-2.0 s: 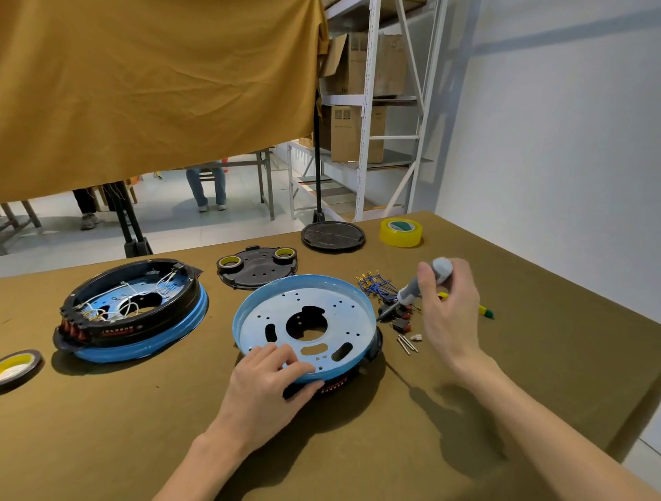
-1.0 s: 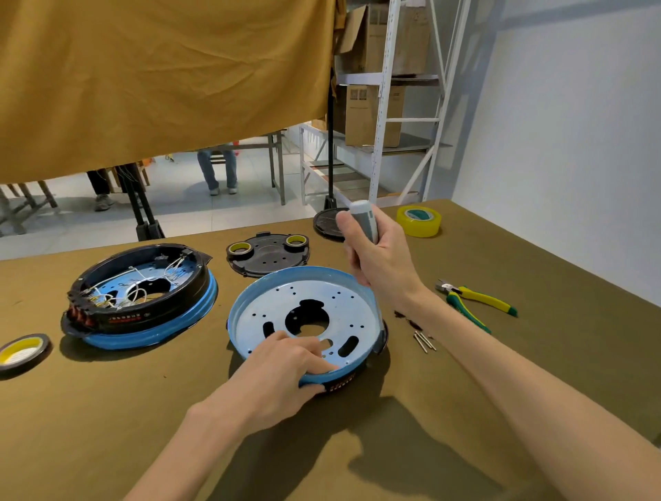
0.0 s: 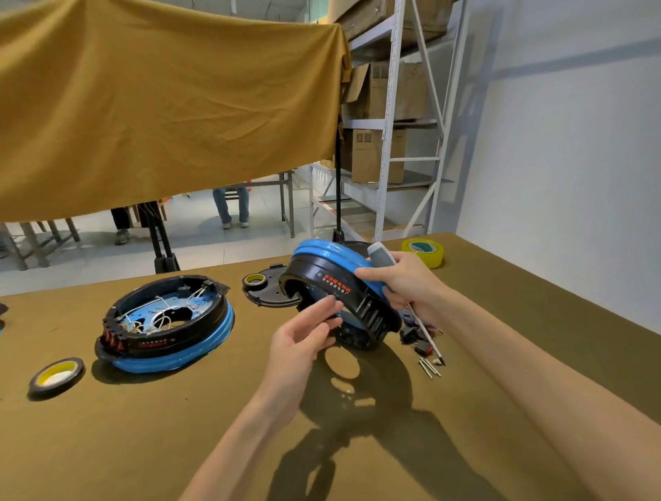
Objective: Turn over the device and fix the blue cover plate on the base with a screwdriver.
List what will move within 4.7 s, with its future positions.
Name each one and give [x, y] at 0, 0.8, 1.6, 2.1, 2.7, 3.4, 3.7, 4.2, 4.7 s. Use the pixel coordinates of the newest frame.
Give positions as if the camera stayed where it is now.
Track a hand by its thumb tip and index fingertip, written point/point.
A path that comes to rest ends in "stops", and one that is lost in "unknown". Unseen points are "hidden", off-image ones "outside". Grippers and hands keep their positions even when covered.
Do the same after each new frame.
grey-handled screwdriver: [403, 296] [365, 325] [357, 287] [333, 291] [322, 294] [333, 311] [323, 312] stops
blue round cover plate: [339, 264] [339, 299] [361, 374] [378, 400] [379, 403] [393, 412] stops
black ring base: [333, 303] [329, 326] [344, 411] [357, 432] [357, 435] [371, 445] stops
left hand: [323, 326]/[331, 298] [311, 325]/[304, 310] [294, 345]/[301, 370] [314, 339]/[320, 375] [315, 343]/[320, 381] [320, 349]/[325, 396] [320, 344]/[326, 390] [322, 345]/[325, 393] [321, 347]/[322, 396]
right hand: [354, 269]/[362, 266] [312, 296]/[327, 302] [328, 246]/[331, 262] [321, 250]/[324, 268] [311, 244]/[308, 276] [321, 262]/[323, 273] [301, 260]/[322, 277] [307, 306]/[309, 285] [287, 285]/[322, 275]

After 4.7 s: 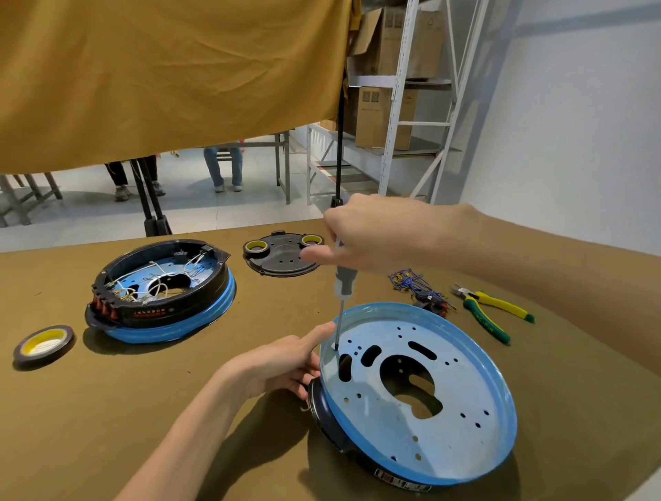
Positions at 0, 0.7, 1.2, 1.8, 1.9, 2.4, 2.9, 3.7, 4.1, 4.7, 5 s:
right hand: [306, 256]/[344, 246] [319, 281]/[319, 244] [311, 250]/[344, 234] [332, 269]/[322, 249] [331, 274]/[316, 246] [308, 258]/[342, 244] [319, 258]/[332, 244] [329, 272]/[331, 258] [339, 273]/[325, 258] [312, 247]/[342, 240] [324, 274]/[328, 250]

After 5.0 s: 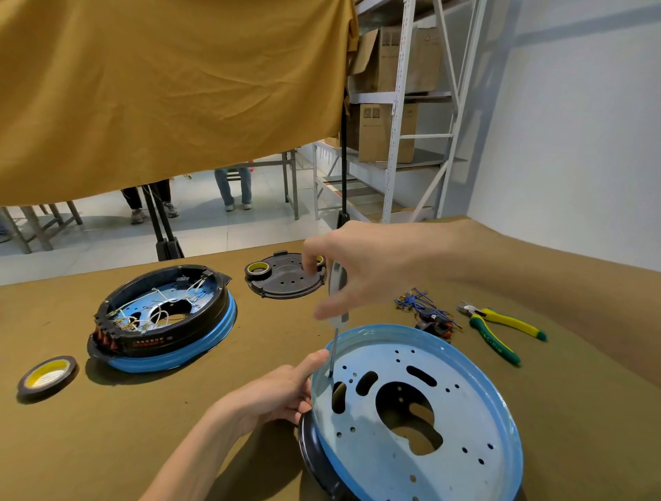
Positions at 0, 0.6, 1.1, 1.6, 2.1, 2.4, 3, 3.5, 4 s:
grey-handled screwdriver: [337, 310] [332, 311] [343, 314] [339, 312] [353, 303] [412, 264] [432, 359] [433, 377] [433, 377]
blue round cover plate: [413, 418] [412, 418] [412, 418] [412, 416] [401, 408] [359, 370] [337, 348] [339, 351] [345, 352]
black ring base: [386, 451] [386, 451] [385, 450] [386, 450] [378, 442] [344, 408] [327, 389] [331, 390] [334, 392]
left hand: [330, 349]/[326, 396] [330, 348]/[326, 395] [329, 349]/[329, 393] [326, 347]/[325, 390] [323, 340]/[318, 393] [285, 334]/[287, 385] [263, 331]/[273, 366] [266, 332]/[278, 367] [268, 330]/[281, 369]
right hand: [311, 304]/[317, 277] [328, 305]/[312, 283] [308, 303]/[337, 275] [327, 296]/[323, 278] [342, 291]/[347, 275] [405, 258]/[418, 267] [418, 356]/[425, 351] [428, 323]/[419, 316] [266, 344]/[266, 336]

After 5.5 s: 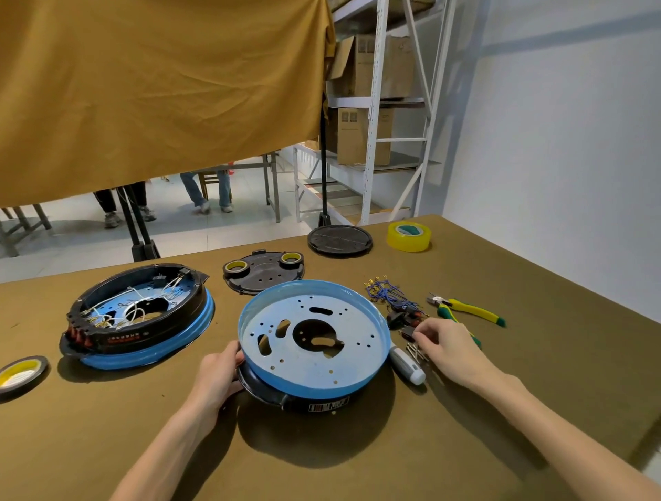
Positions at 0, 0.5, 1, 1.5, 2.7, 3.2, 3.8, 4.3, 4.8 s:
grey-handled screwdriver: [398, 356] [398, 356] [398, 356] [398, 356] [398, 356] [398, 353] [404, 376] [416, 420] [416, 420]
blue round cover plate: [315, 337] [315, 332] [295, 325] [277, 323] [332, 350] [355, 348] [324, 349] [152, 317] [241, 350]
black ring base: [308, 372] [311, 370] [308, 352] [311, 341] [313, 368] [314, 368] [311, 366] [311, 348] [364, 292]
left hand: [239, 339]/[256, 357] [250, 352]/[253, 356] [253, 349]/[261, 347] [247, 340]/[250, 337] [284, 351]/[293, 352] [296, 365]/[294, 359] [312, 381]/[294, 369] [180, 297]/[205, 301] [210, 323]/[240, 314]
right hand: [414, 333]/[409, 337] [362, 302]/[356, 301] [272, 370]/[268, 323] [283, 357]/[278, 317] [418, 337]/[418, 346] [381, 355]/[393, 341] [374, 324]/[377, 311] [314, 397]/[319, 382] [351, 329]/[355, 330]

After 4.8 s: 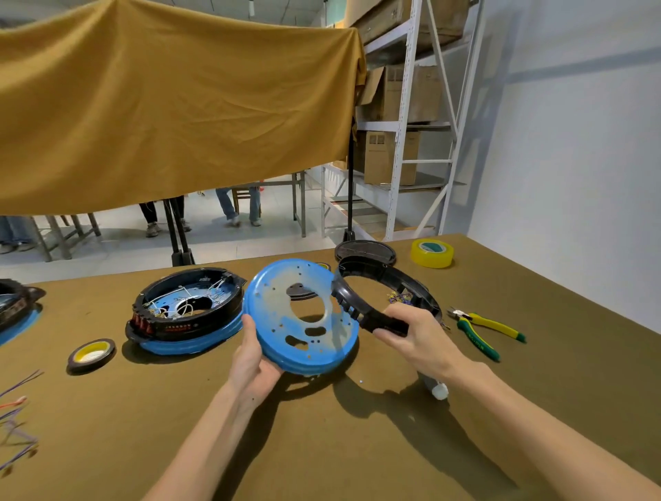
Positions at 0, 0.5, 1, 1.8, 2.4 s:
blue round cover plate: [302, 315] [337, 337] [321, 370] stops
black ring base: [387, 297] [360, 305] [344, 299] [347, 361] [330, 379]
left hand: [251, 318]/[276, 312] [292, 339]/[285, 336] [292, 323]/[274, 300] [272, 360]/[278, 341] [288, 378]/[273, 347]
right hand: [375, 330]/[378, 331] [354, 344]/[357, 342] [388, 279]/[385, 289] [398, 319]/[398, 341] [380, 334]/[385, 367]

